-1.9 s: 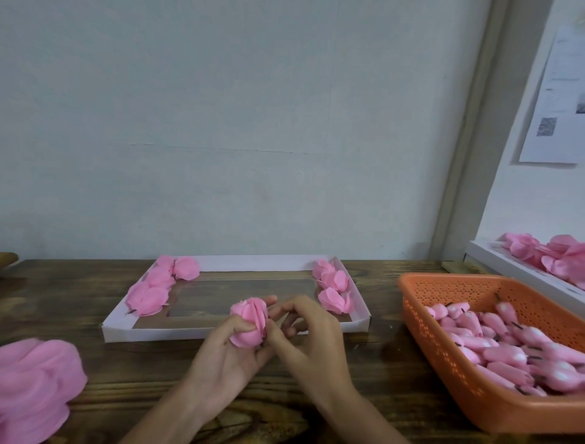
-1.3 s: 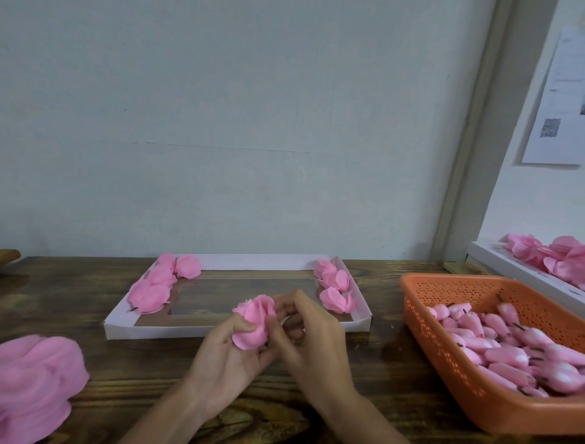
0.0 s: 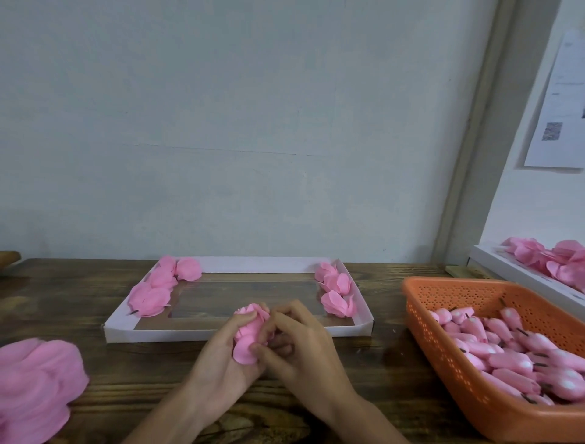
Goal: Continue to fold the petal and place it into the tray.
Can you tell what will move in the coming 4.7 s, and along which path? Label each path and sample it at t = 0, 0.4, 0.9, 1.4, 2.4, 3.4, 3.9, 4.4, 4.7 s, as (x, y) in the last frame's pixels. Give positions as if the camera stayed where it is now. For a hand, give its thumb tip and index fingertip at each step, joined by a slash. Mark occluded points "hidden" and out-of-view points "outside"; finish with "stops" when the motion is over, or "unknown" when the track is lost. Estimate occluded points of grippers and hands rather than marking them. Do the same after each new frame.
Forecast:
pink foam rose: (249, 333) (250, 331) (256, 329) (255, 325) (261, 328) (280, 317) (282, 322) (281, 323) (256, 349)
left hand: (264, 311)/(274, 312) (263, 310)/(275, 315) (273, 323)/(280, 313) (273, 332)/(285, 302) (258, 366)/(274, 297) (265, 321)/(262, 305) (269, 325)/(265, 315) (243, 304)/(255, 302) (239, 302)/(270, 314)
right hand: (252, 346)/(261, 337) (251, 343)/(261, 338) (257, 335)/(276, 319) (266, 325)/(277, 328) (258, 345)/(260, 324) (276, 330)/(282, 304) (268, 329)/(279, 310) (265, 330)/(275, 306) (239, 366)/(245, 339)

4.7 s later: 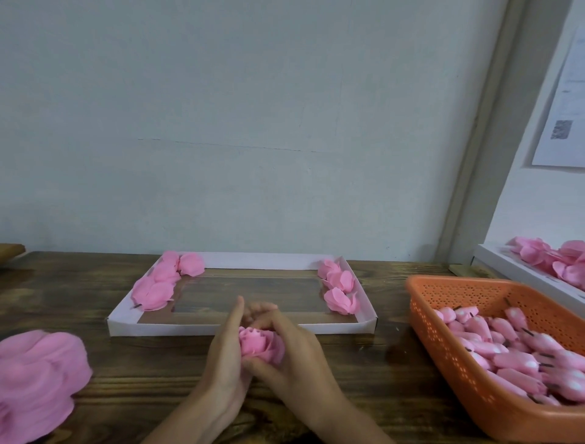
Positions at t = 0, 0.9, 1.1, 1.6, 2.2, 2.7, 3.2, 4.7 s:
pink foam rose: (260, 345) (244, 337) (241, 340) (237, 336) (246, 335) (240, 340) stops
left hand: (243, 298)/(273, 310) (234, 293)/(256, 322) (237, 295)/(249, 324) (224, 290)/(255, 311) (243, 294)/(261, 315) (232, 295)/(255, 316) (239, 296)/(254, 317) (249, 296)/(263, 316)
right hand: (242, 362)/(249, 334) (246, 344)/(247, 331) (241, 354)/(243, 340) (249, 350)/(250, 325) (259, 338)/(260, 334) (251, 345)/(251, 340) (253, 338)/(255, 336) (252, 352)/(249, 346)

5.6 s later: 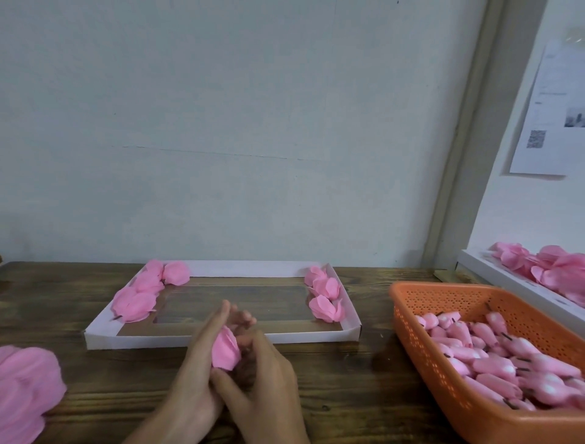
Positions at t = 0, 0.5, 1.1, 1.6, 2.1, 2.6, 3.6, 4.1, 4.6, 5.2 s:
pink foam rose: (226, 349) (244, 326) (227, 329) (228, 329) (238, 339) (236, 345) (225, 333) (216, 329) (226, 332) (230, 334)
left hand: (227, 305)/(241, 314) (256, 330)/(266, 311) (259, 330)/(261, 326) (259, 336)/(246, 291) (268, 350)/(258, 303) (270, 356)/(264, 324) (264, 346)/(243, 332) (258, 336)/(233, 338) (265, 339)/(247, 341) (265, 330)/(277, 315)
right hand: (212, 373)/(225, 346) (239, 341)/(231, 328) (243, 335)/(248, 326) (259, 329)/(256, 311) (254, 326)/(246, 324) (256, 337)/(234, 330) (253, 336)/(243, 332) (251, 333)/(249, 315) (234, 350)/(231, 330) (233, 334)/(217, 346)

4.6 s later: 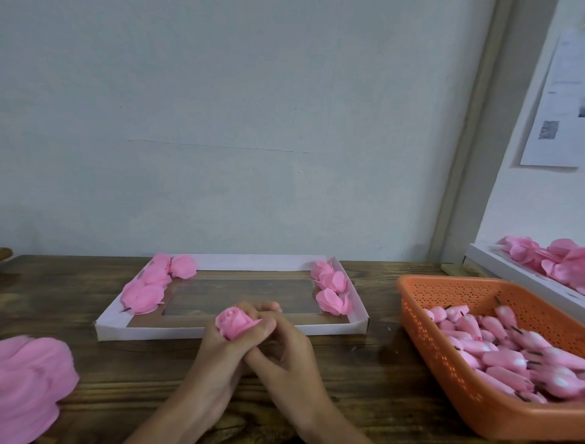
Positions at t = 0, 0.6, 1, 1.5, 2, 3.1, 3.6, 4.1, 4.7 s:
left hand: (273, 330)/(255, 332) (274, 321)/(285, 307) (273, 315)/(275, 302) (277, 330)/(258, 307) (275, 336)/(254, 314) (271, 312)/(276, 318) (267, 305)/(270, 328) (262, 305)/(257, 335) (259, 306)/(273, 322)
right hand: (243, 341)/(240, 322) (242, 325)/(226, 338) (248, 331)/(256, 316) (253, 334)/(253, 307) (257, 326)/(243, 320) (245, 335)/(243, 326) (243, 326)/(225, 337) (238, 334)/(225, 339) (234, 343)/(239, 334)

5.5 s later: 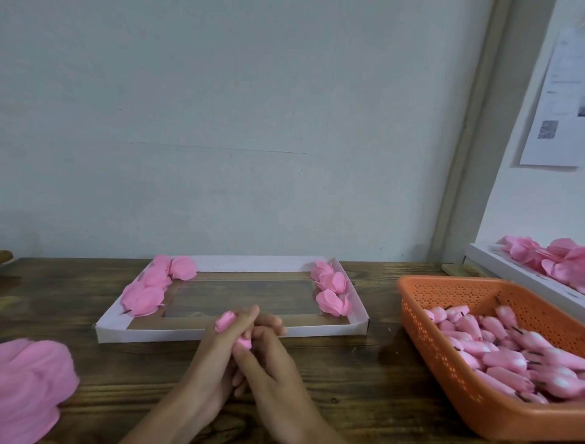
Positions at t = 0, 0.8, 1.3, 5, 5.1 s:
pink foam rose: (231, 328) (232, 336) (231, 335) (329, 316) (329, 316)
left hand: (257, 305)/(266, 339) (255, 300)/(261, 346) (251, 300)/(247, 339) unknown
right hand: (235, 344)/(231, 344) (241, 335)/(222, 334) (239, 336)/(221, 339) unknown

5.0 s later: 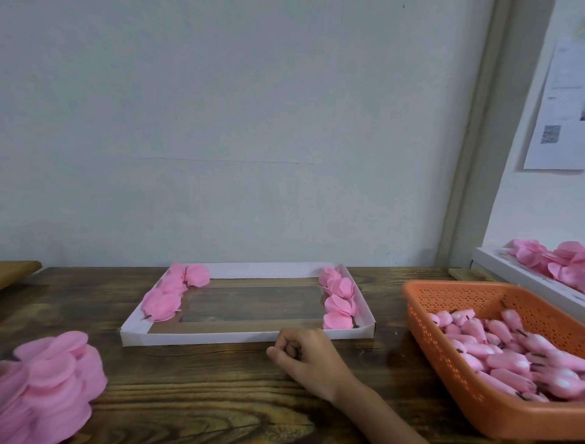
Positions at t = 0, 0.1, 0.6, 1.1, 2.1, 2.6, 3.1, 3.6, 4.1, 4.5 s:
flat pink petal cutout: hidden hidden hidden hidden hidden (251, 361) (238, 405) (233, 404) (223, 409) (224, 403)
orange basket of pink buds: (503, 356) (503, 356) (503, 356) (503, 356) (503, 356) (503, 356) (503, 356) (526, 359) stops

